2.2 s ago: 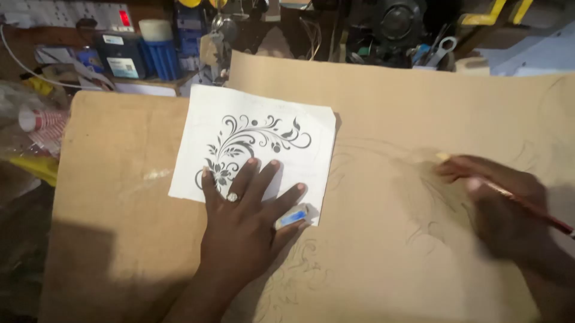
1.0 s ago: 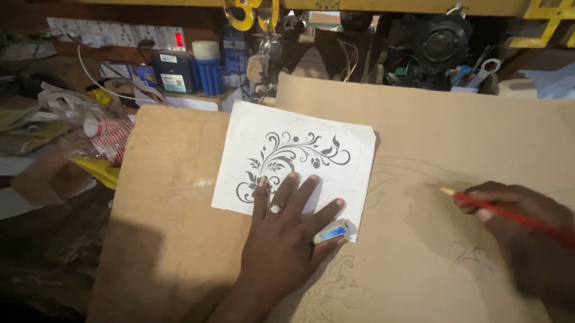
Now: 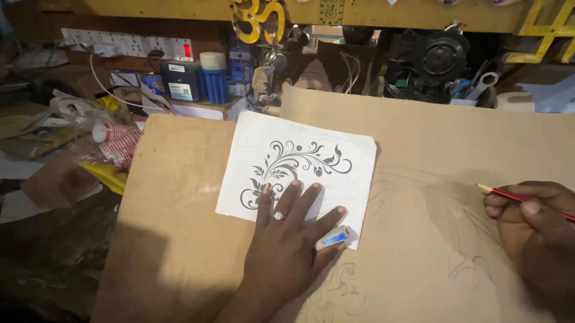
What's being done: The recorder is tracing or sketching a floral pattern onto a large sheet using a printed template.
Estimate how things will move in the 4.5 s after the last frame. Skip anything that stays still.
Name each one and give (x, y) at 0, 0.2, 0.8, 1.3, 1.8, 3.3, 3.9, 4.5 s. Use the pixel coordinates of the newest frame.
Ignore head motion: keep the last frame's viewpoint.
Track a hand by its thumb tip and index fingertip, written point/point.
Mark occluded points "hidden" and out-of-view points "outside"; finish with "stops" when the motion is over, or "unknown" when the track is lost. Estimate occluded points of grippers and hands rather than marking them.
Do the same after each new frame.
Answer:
white floral template sheet: (296, 178) (297, 177) (291, 177) (276, 176) stops
white eraser with blue sleeve: (333, 239) (333, 238) (330, 234) (321, 226) stops
left hand: (341, 246)/(341, 210) (342, 247)/(342, 209) (336, 243)/(334, 204) (330, 232)/(323, 197) stops

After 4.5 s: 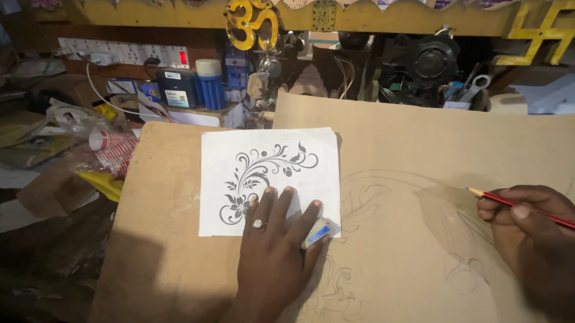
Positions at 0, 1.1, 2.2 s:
red pencil: (526, 208) (503, 217) (497, 222)
right hand: (520, 211)/(507, 206) (452, 209)/(453, 203) (443, 210)/(445, 200)

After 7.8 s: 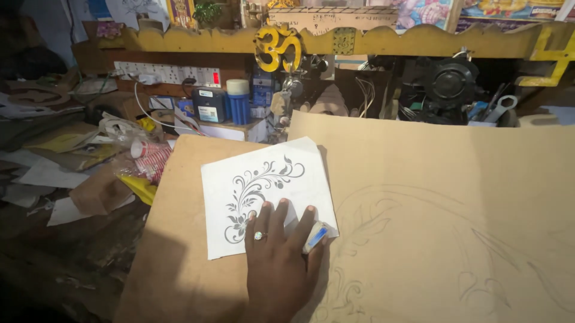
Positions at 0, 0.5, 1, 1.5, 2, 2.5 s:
white floral template sheet: (268, 197) (271, 198) (275, 199) (277, 206) (281, 203) (321, 201)
white eraser with blue sleeve: (316, 237) (319, 237) (325, 240) (327, 251) (334, 257) (373, 265)
large brown paper sheet: (436, 226) (436, 226) (436, 226) (477, 253) (465, 246) (455, 258)
left hand: (323, 241)/(309, 207) (326, 240)/(312, 207) (331, 244)/(320, 210) (336, 255)/(325, 219) (339, 264)/(331, 223) (373, 272)/(372, 231)

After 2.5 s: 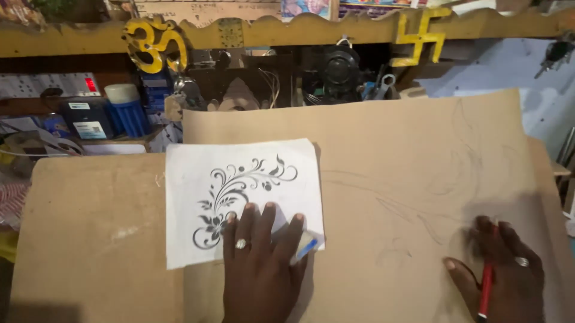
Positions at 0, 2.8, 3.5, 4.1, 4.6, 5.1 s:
red pencil: (488, 274) (474, 231) (439, 172) (408, 159) (404, 167) (405, 167)
white floral template sheet: (244, 201) (253, 173) (211, 163) (220, 166) stops
white eraser with blue sleeve: (305, 247) (328, 190) (288, 168) (293, 169) (295, 172) (295, 176)
large brown paper sheet: (364, 220) (357, 183) (346, 179) (343, 184) stops
left hand: (307, 253)/(297, 216) (322, 204)/(310, 164) (290, 174)/(273, 144) (290, 178)/(276, 146) (290, 184)/(278, 147) (293, 182)/(280, 149)
right hand: (453, 263)/(482, 228) (475, 207)/(475, 185) (382, 170)/(376, 164) (348, 164)/(350, 160) (352, 169)/(348, 163) (354, 168)/(352, 163)

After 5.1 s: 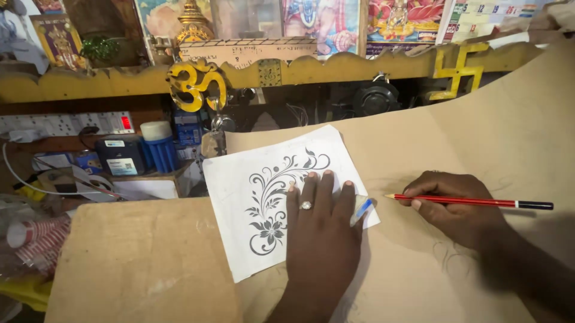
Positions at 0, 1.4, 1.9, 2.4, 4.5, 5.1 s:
red pencil: (470, 201) hidden (531, 246) (540, 240) hidden (567, 269)
white floral template sheet: (289, 201) (289, 200) (364, 230) (350, 229) (344, 211) (347, 252)
white eraser with blue sleeve: (362, 210) (359, 211) (424, 291) (411, 280) (400, 261) (422, 298)
large brown paper sheet: (409, 220) (411, 220) (463, 213) (467, 222) (465, 257) (477, 250)
left hand: (359, 217)/(346, 183) (356, 222)/(346, 185) (413, 304)/(425, 260) (408, 290)/(412, 248) (393, 272)/(401, 231) (417, 313)/(410, 261)

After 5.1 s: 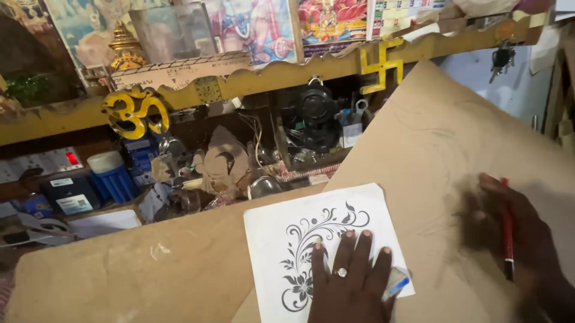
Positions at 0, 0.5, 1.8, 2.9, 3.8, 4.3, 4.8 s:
red pencil: (507, 229) (503, 202) (501, 236) (497, 232) (495, 234) (513, 225) (507, 230)
right hand: (498, 210)/(487, 188) (471, 194)/(455, 187) (453, 232)/(447, 225) (457, 230)/(451, 220) (457, 233)/(452, 221) (474, 221)/(465, 212) (458, 229)/(451, 221)

